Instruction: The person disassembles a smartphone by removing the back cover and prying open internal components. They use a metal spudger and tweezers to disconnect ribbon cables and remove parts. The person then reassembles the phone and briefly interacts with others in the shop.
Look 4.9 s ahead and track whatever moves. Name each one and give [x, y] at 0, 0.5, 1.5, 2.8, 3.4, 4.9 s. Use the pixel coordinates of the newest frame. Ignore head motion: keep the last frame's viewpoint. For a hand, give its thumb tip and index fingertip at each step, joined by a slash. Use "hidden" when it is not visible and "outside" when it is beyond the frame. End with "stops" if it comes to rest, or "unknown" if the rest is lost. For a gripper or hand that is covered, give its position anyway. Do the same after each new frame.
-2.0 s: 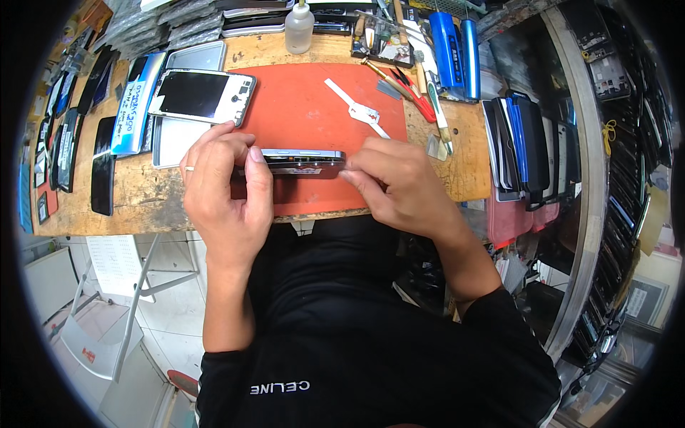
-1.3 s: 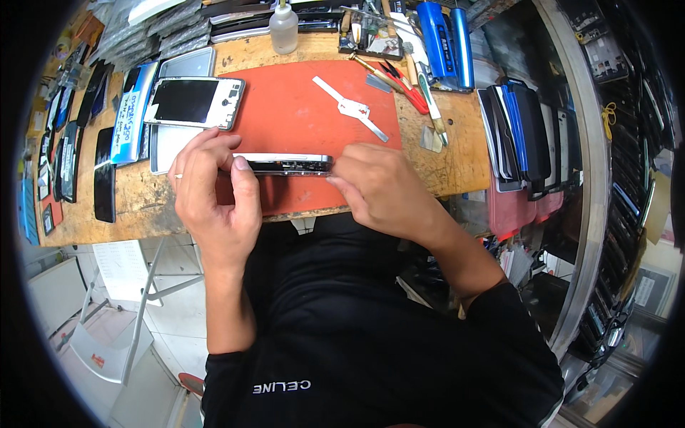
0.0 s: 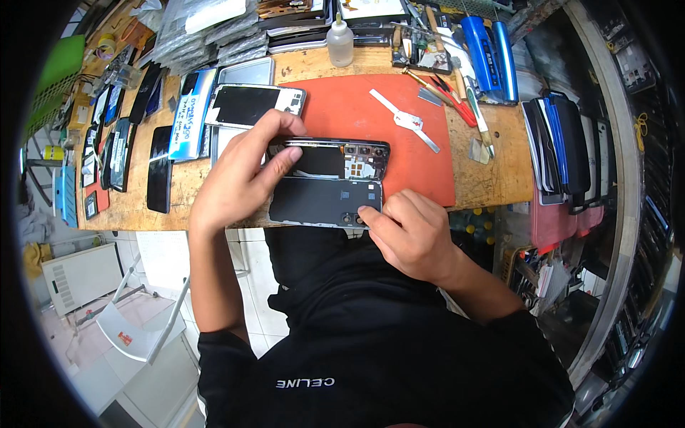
dark smartphone body with exposed internals: [330, 159] [339, 145] [310, 165] [256, 176] [256, 176] [352, 141]
dark grey phone back cover with label: [324, 203] [382, 182] [482, 120] [164, 216] [196, 204] [237, 139]
white phone with black panel: [255, 107] [255, 107] [255, 107] [215, 58] [174, 108] [161, 112]
left hand: [295, 151]/[300, 132] [294, 151]/[301, 143] [305, 203]/[305, 188] [174, 247]/[188, 244] [187, 242]/[203, 242] [379, 182]/[333, 138]
right hand: [373, 221]/[370, 212] [429, 178]/[420, 137] [498, 110]/[488, 98] [236, 79]/[237, 36] [196, 108]/[186, 85] unknown

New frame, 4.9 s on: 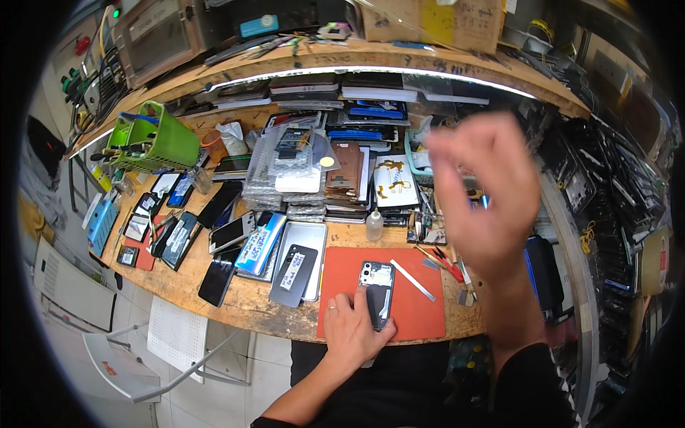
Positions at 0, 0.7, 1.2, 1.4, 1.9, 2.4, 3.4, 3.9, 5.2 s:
dark smartphone body with exposed internals: [376, 292] [371, 294] [387, 310] [381, 309] [381, 309] [381, 309] [381, 309] [381, 309] [387, 315]
gold precision screwdriver: [430, 257] [430, 257] [422, 247] [415, 245] [407, 280] [396, 282] hidden hidden hidden
left hand: [390, 322]/[361, 289] [384, 348]/[369, 315] [385, 348]/[363, 271] [367, 317]/[332, 272] [346, 307]/[337, 279] [342, 307]/[336, 280] [336, 305]/[332, 278] [336, 306]/[330, 279] [370, 300]/[367, 296]
right hand: [440, 160]/[435, 143] [441, 174]/[446, 169] [424, 253]/[426, 250] [421, 254]/[422, 246] [400, 278]/[400, 267] [388, 284]/[377, 268] [384, 286]/[373, 273] [383, 290]/[375, 279] [392, 287]/[383, 283]

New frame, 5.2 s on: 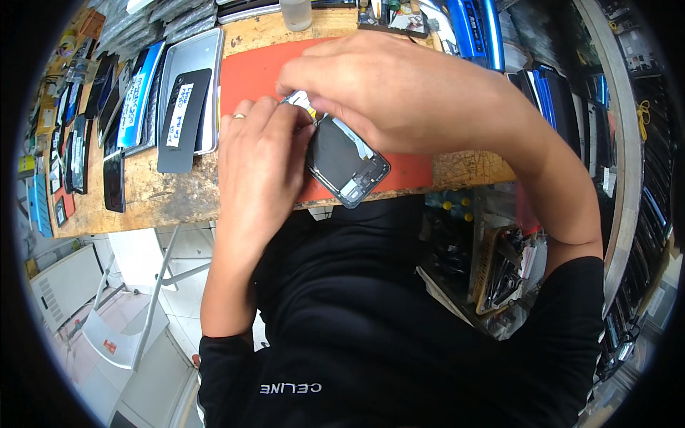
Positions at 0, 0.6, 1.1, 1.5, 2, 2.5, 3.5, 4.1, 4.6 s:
gold precision screwdriver: hidden [338, 77] [324, 98] [332, 91] [330, 90] [350, 55] [328, 60] [311, 80] [294, 83]
left hand: [304, 129]/[297, 123] [288, 121]/[283, 113] [171, 70]/[167, 64] [193, 69]/[190, 58] [321, 108]/[312, 105] [320, 107]/[314, 97] [303, 104]/[300, 94] [187, 58]/[183, 56] [250, 118]/[257, 83]
right hand: [334, 101]/[315, 95] [335, 68]/[317, 53] [324, 96]/[313, 81] [359, 85]/[311, 67] [333, 69]/[310, 63] [339, 54]/[341, 36] [321, 68]/[311, 45] [305, 85]/[293, 69] [285, 95]/[279, 81]

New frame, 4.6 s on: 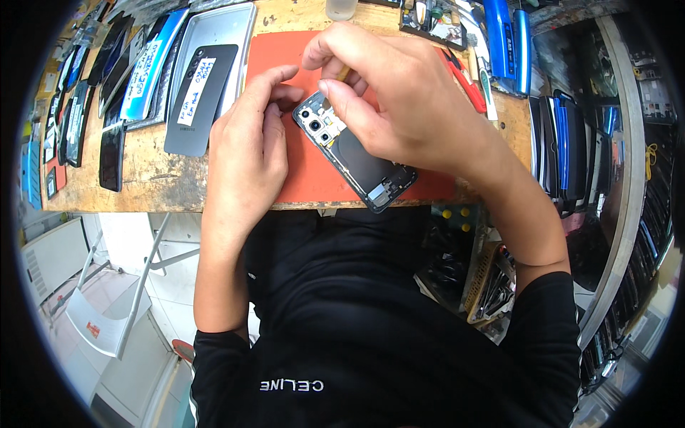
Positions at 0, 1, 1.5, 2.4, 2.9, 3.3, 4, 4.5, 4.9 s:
dark smartphone body with exposed internals: [352, 155] [363, 150] [358, 148] [358, 184] [359, 157] [366, 153] [366, 153] [357, 190] [356, 153]
gold precision screwdriver: [341, 75] [334, 93] [352, 112] [346, 118] [342, 122] [363, 91] [335, 113] stops
left hand: [277, 104]/[291, 68] [311, 114]/[303, 103] [277, 73]/[267, 68] [350, 139]/[326, 58] [304, 137]/[303, 124] [327, 133]/[318, 126] [216, 49]/[215, 36] [338, 121]/[313, 45] [295, 124]/[293, 112]
right hand: [328, 86]/[327, 70] [349, 92]/[328, 77] [355, 90]/[347, 77] [350, 141]/[331, 119] [368, 108]/[357, 104] [371, 100]/[364, 88] [349, 99]/[344, 89] [339, 128]/[321, 115] [356, 114]/[335, 105]

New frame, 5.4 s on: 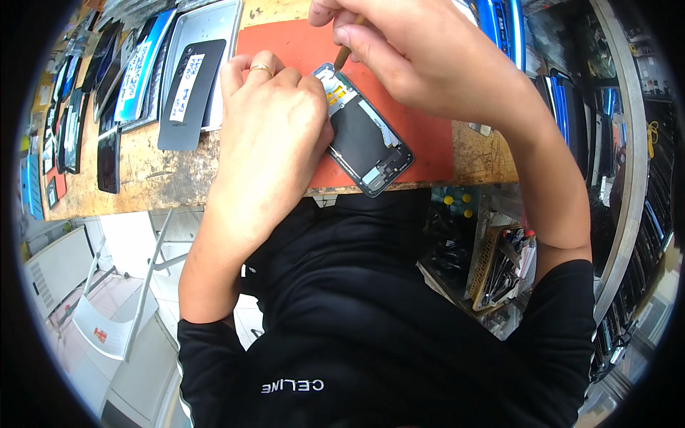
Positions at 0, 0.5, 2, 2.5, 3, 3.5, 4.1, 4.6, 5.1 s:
dark smartphone body with exposed internals: [356, 132] [356, 132] [335, 147] [352, 165] [344, 148] [362, 130] [362, 130] [349, 123] [337, 109]
gold precision screwdriver: [346, 48] [346, 53] [306, 110] [343, 102] [383, 96] [423, 92] [426, 138] [413, 141] hidden
left hand: [311, 116]/[305, 106] [195, 26]/[182, 29] [274, 130]/[280, 80] [318, 126]/[285, 69] [292, 129]/[286, 120] [272, 115]/[265, 106] [326, 138]/[310, 117] [371, 192]/[372, 175] [407, 169]/[412, 96]
right hand: [352, 36]/[327, 21] [352, 34]/[324, 18] [312, 101]/[299, 93] [336, 121]/[314, 101] [331, 106]/[310, 96] [425, 77]/[415, 59] [420, 130]/[420, 117] [418, 131]/[412, 116] [428, 160]/[409, 134]

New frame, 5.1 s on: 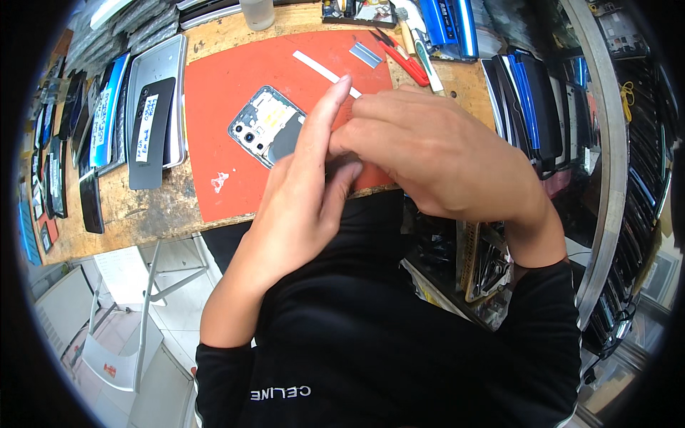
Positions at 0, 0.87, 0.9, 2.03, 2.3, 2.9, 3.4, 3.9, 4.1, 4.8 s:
dark smartphone body with exposed internals: [274, 131] [273, 121] [272, 122] [296, 148] [296, 148] [287, 147] [293, 150] stops
gold precision screwdriver: hidden hidden hidden [322, 88] [310, 98] [330, 140] [328, 107] [348, 46] [330, 39] [299, 65]
left hand: [358, 176]/[349, 104] [331, 166]/[330, 155] [331, 166]/[331, 154] [141, 71]/[134, 68] [223, 142]/[222, 134] [272, 180]/[250, 94] [276, 182]/[250, 97] [274, 179]/[248, 84] [277, 180]/[243, 88] [282, 185]/[240, 86]
right hand: [373, 165]/[344, 144] [391, 161]/[347, 137] [390, 160]/[346, 134] [302, 101]/[297, 99] [295, 108]/[288, 102] [307, 145]/[288, 122] [312, 119]/[292, 113] [321, 54]/[311, 57] [316, 31]/[313, 20] [284, 65]/[270, 45]

